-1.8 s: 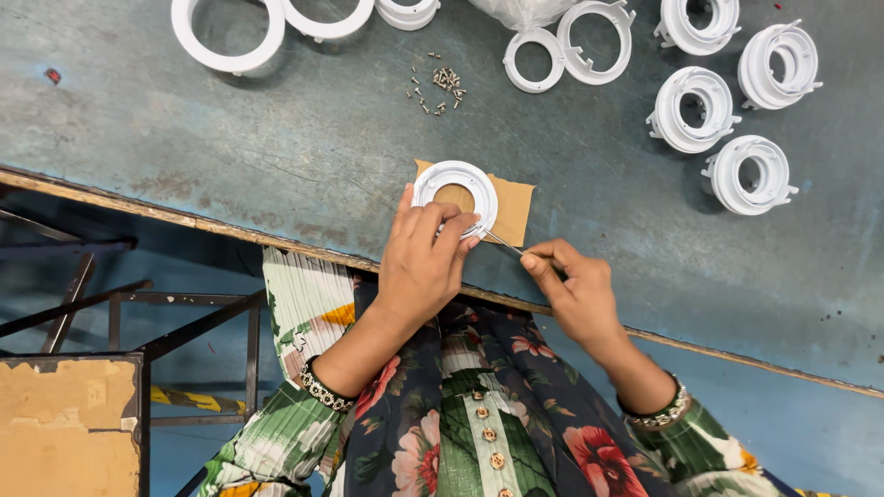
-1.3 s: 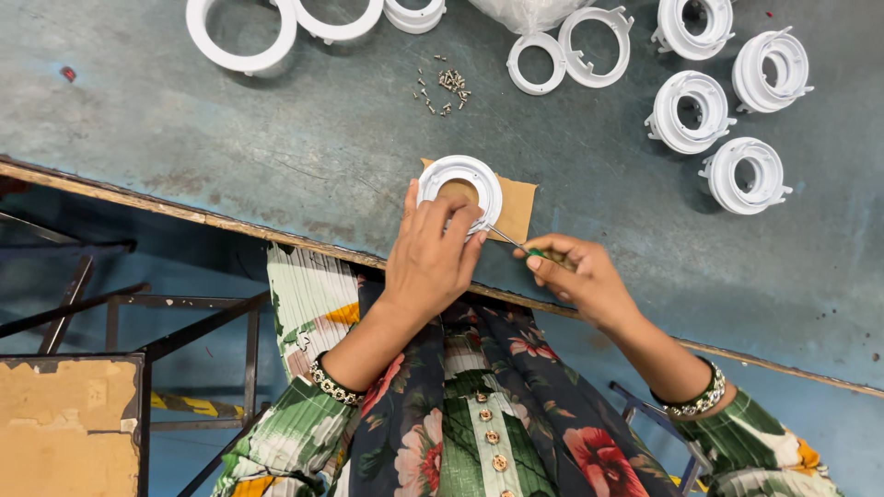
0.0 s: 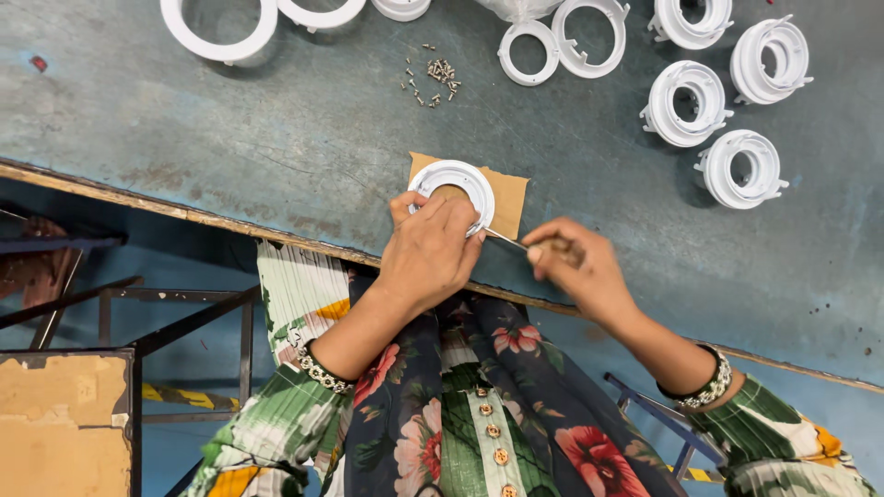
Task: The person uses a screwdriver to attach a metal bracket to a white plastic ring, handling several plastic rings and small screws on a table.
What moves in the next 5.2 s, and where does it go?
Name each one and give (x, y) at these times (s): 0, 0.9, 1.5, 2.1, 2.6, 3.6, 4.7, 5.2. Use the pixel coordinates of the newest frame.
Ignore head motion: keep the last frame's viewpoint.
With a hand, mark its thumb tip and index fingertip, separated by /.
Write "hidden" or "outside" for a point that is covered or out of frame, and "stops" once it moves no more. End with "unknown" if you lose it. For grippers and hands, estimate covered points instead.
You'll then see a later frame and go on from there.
white plastic ring assembly: (452, 199) (454, 198) (448, 199) (445, 198) (443, 201) (448, 198) (470, 180) (464, 179)
green-handled screwdriver: (528, 248) (533, 259) (527, 262) (523, 256) (520, 257) (590, 257) hidden hidden
left hand: (481, 235)/(475, 219) (480, 234)/(475, 224) (478, 236)/(471, 225) (474, 233)/(468, 223) (471, 233)/(465, 222) (481, 227)/(470, 214) (469, 223)/(465, 211) (486, 227)/(469, 201)
right hand: (531, 254)/(525, 241) (533, 245)/(522, 247) (539, 253)/(524, 264) (520, 266)/(519, 249) (524, 246)/(510, 254) (572, 269)/(575, 281) unknown

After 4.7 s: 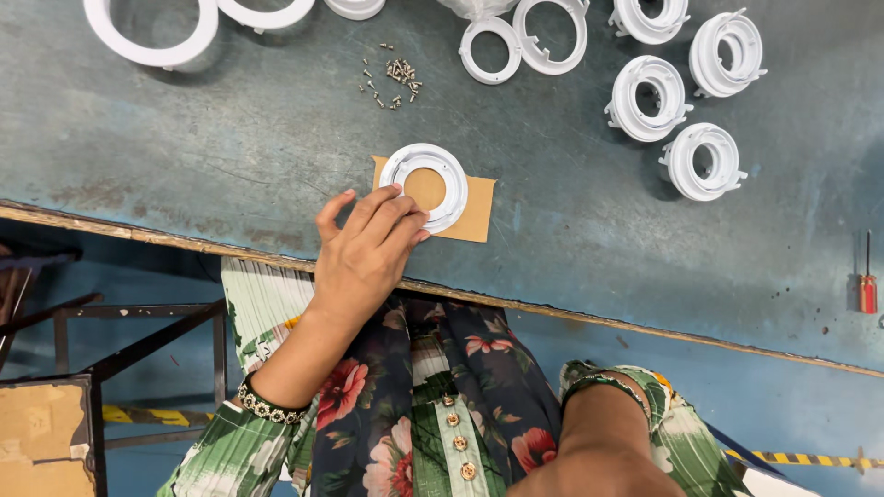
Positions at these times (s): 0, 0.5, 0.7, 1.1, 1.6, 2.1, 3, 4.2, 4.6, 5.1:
white plastic ring assembly: (424, 186) (416, 186) (414, 184) (420, 200) (418, 209) (416, 206) (404, 208) (406, 225) stops
green-handled screwdriver: hidden hidden hidden hidden (625, 290) (532, 234) (494, 210) (496, 266) (491, 273) (488, 273)
brown cardboard piece: (434, 199) (434, 199) (434, 199) (434, 199) (434, 199) (442, 203) (433, 206) (402, 223) stops
left hand: (425, 231)/(420, 218) (441, 234)/(422, 208) (453, 227)/(435, 202) (393, 231)/(405, 214) (452, 247)/(427, 179) (425, 241)/(437, 188) (426, 257)/(421, 170) (435, 262)/(429, 224) (439, 253)/(431, 226) (441, 252)/(431, 227)

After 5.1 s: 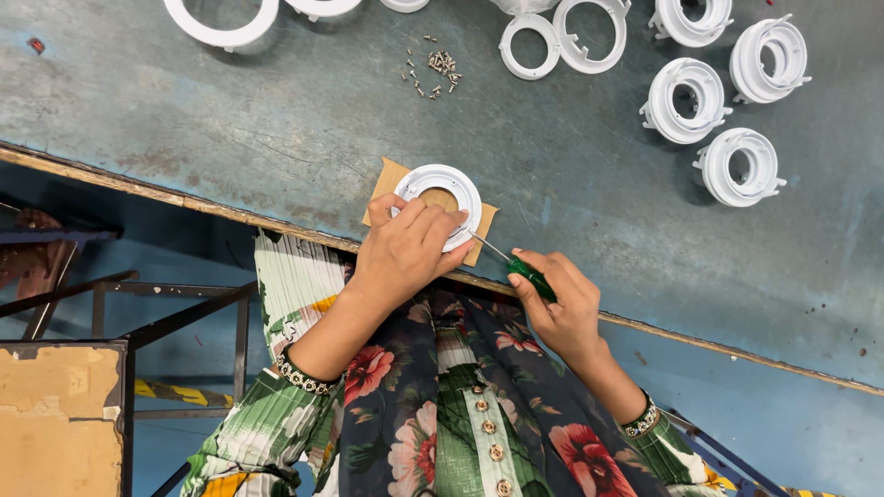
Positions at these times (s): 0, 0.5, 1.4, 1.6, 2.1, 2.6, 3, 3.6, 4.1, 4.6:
white plastic ring assembly: (438, 207) (434, 208) (427, 212) (429, 212) (430, 215) (425, 212) (429, 206) (434, 201) (462, 215) (461, 213)
green-handled screwdriver: (517, 265) (514, 259) (508, 256) (502, 257) (513, 268) (497, 256) (507, 254) (581, 210) (527, 205) (518, 201)
left hand: (471, 242)/(464, 216) (476, 245)/(462, 215) (465, 243)/(456, 221) (466, 244)/(457, 220) (465, 245)/(456, 226) (464, 241)/(452, 222) (465, 234)/(454, 218) (438, 209)/(428, 195) (434, 215)/(445, 195) (437, 217)/(444, 195)
right hand: (512, 275)/(520, 253) (507, 266)/(517, 244) (502, 267)/(508, 247) (500, 269)/(504, 251) (516, 257)/(503, 272) (500, 268)/(498, 250) (513, 258)/(501, 257) (548, 198)/(550, 219) (494, 208)/(480, 204) (488, 205)/(481, 211)

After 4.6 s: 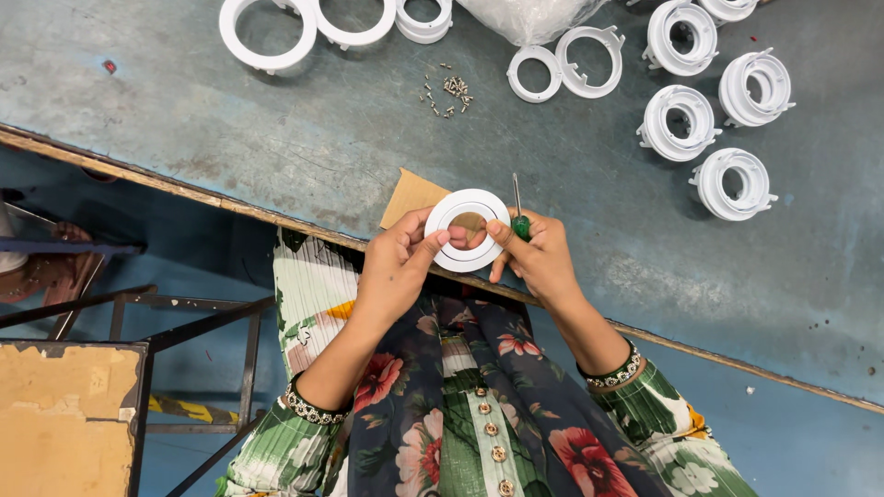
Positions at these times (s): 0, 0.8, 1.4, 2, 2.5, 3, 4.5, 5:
white plastic ring assembly: (467, 231) (463, 222) (440, 219) (441, 228) (436, 228) (436, 226) (427, 231) (427, 231)
green-handled screwdriver: (519, 221) (531, 227) (560, 240) (518, 270) (512, 273) (509, 278) (502, 283) (503, 282)
left hand: (446, 233)/(452, 213) (430, 223)/(438, 203) (474, 261)/(450, 211) (457, 265)/(454, 226) (459, 266)/(451, 231) (456, 249)/(452, 226) (472, 246)/(449, 236) (471, 246)/(448, 239)
right hand: (492, 223)/(485, 230) (496, 234)/(488, 223) (553, 240)/(536, 220) (508, 279)/(509, 254) (503, 282)/(504, 257) (503, 286)/(504, 259) (497, 291)/(499, 275) (507, 281)/(501, 281)

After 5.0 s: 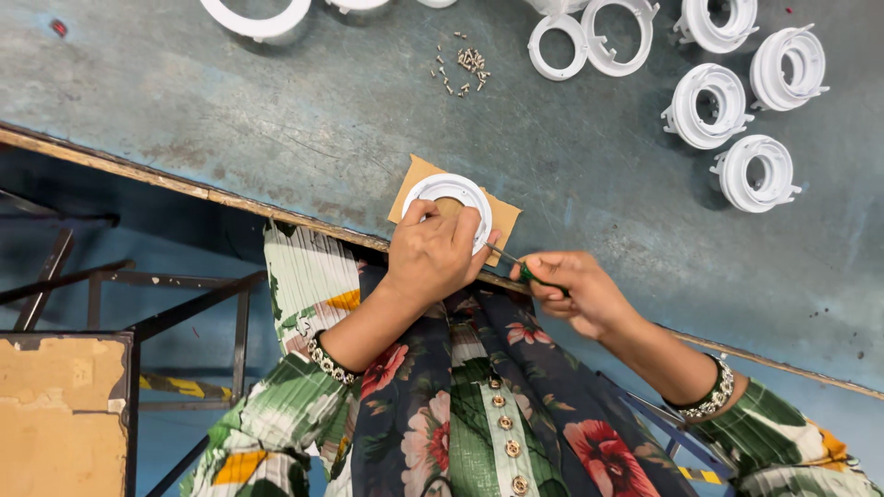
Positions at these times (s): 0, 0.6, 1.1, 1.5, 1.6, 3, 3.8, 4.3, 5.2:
white plastic ring assembly: (447, 215) (447, 215) (454, 212) (472, 226) (477, 227) (573, 215) (690, 185) (851, 50) (854, 22)
green-handled screwdriver: (524, 269) (520, 268) (525, 259) (574, 213) (561, 213) (627, 239) (740, 227) outside outside
left hand: (494, 232)/(470, 225) (496, 233)/(473, 226) (497, 232)/(476, 221) (451, 184)/(468, 203) (454, 185)/(475, 205) (642, 377)/(680, 361) (491, 218)/(527, 198) (452, 199)/(455, 168) (458, 217)/(459, 196)
right hand: (529, 269)/(521, 268) (524, 276)/(520, 259) (530, 260)/(521, 266) (548, 203)/(517, 193) (529, 207)/(502, 198) (615, 225)/(587, 219) (731, 205)/(719, 209) (872, 63)/(868, 62) (863, 77)/(854, 76)

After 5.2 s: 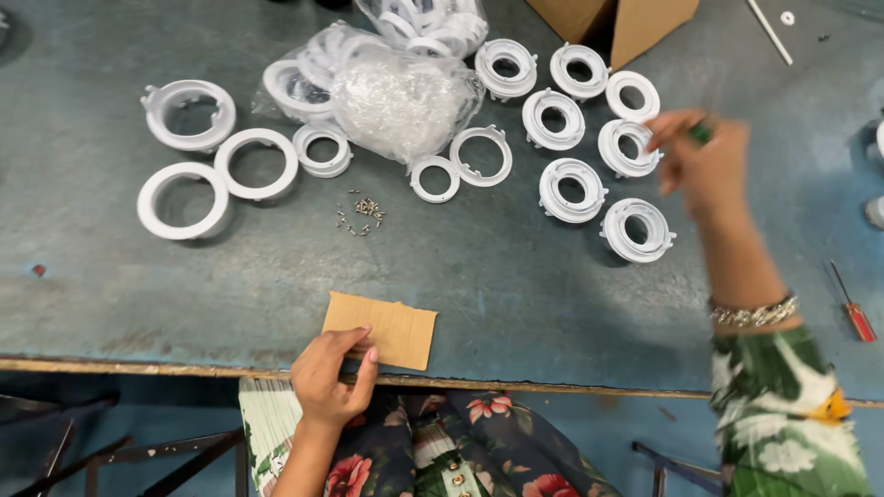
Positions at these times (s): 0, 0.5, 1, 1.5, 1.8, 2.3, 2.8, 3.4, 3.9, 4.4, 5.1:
green-handled screwdriver: (700, 131) (475, 182) (448, 316) (444, 308) (425, 331) (428, 327) (442, 320) (543, 235) (511, 264) (506, 273) (471, 307)
brown cardboard piece: (380, 331) (370, 346) (363, 354) (350, 353) (358, 357) (366, 338) (384, 328) (391, 336) stops
thin white ring with tabs: (481, 156) (472, 160) (393, 290) (353, 342) (349, 347) (368, 324) (379, 327) stops
small white plastic ring: (435, 179) (435, 179) (435, 179) (435, 179) (435, 179) (435, 179) (435, 179) (431, 179) (443, 264) (435, 275) (390, 314)
left hand: (371, 346)/(364, 330) (368, 355)/(361, 346) (316, 358)/(305, 342) (334, 361)/(301, 324) (353, 394)/(316, 323) (351, 369)/(329, 312) (376, 368)/(353, 285) (425, 205)/(427, 198) (402, 268)/(418, 266) (395, 274)/(416, 272) (368, 354)/(374, 339)
right hand: (659, 132)/(652, 133) (467, 186)/(472, 171) (444, 313)/(424, 312) (416, 319)/(402, 301) (409, 382)/(386, 295) (416, 365)/(403, 280) (428, 363)/(421, 278) (513, 232)/(527, 265) (485, 255)/(463, 254) (473, 274)/(457, 270) (441, 324)/(434, 291)

